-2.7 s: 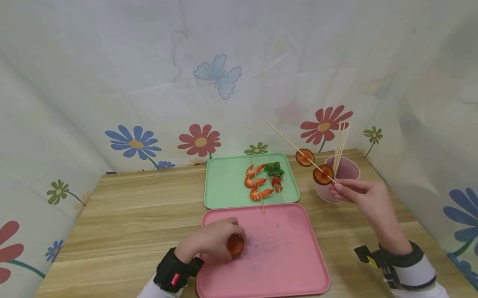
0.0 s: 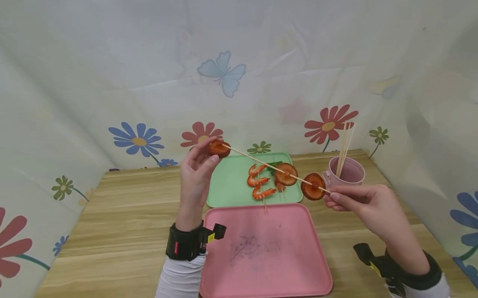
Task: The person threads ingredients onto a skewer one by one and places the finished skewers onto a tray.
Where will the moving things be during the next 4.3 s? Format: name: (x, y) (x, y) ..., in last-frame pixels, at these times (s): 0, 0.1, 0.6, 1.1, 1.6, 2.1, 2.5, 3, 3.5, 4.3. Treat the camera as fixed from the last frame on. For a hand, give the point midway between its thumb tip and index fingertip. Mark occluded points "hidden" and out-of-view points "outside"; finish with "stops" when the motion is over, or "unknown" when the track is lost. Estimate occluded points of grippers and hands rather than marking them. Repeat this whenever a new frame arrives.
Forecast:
wooden skewer with mushrooms: (284, 173) (284, 173) (284, 173) (281, 177) (282, 176) (276, 179) (264, 184) (265, 185) (248, 178) hidden
brown mushroom cap: (220, 149) (220, 149) (223, 150) (221, 154) (221, 156) (225, 158) (239, 169) (242, 167) (238, 160) hidden
left hand: (220, 147) (220, 147) (224, 148) (226, 147) (226, 153) (232, 155) (241, 166) (248, 165) (224, 157) unknown
right hand: (331, 191) (331, 191) (331, 191) (328, 192) (328, 191) (321, 197) (311, 205) (304, 214) (269, 213) unknown

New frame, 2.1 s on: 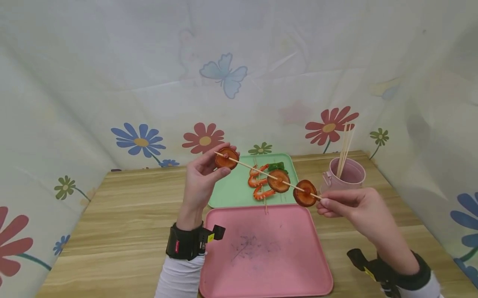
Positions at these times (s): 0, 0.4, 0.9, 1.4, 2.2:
wooden skewer with mushrooms: (277, 180) (265, 184) (266, 185) (250, 178) hidden
brown mushroom cap: (226, 158) (240, 170) (243, 167) (239, 160) hidden
left hand: (233, 156) (243, 166) (250, 165) (225, 157) unknown
right hand: (322, 197) (312, 205) (305, 215) (270, 214) unknown

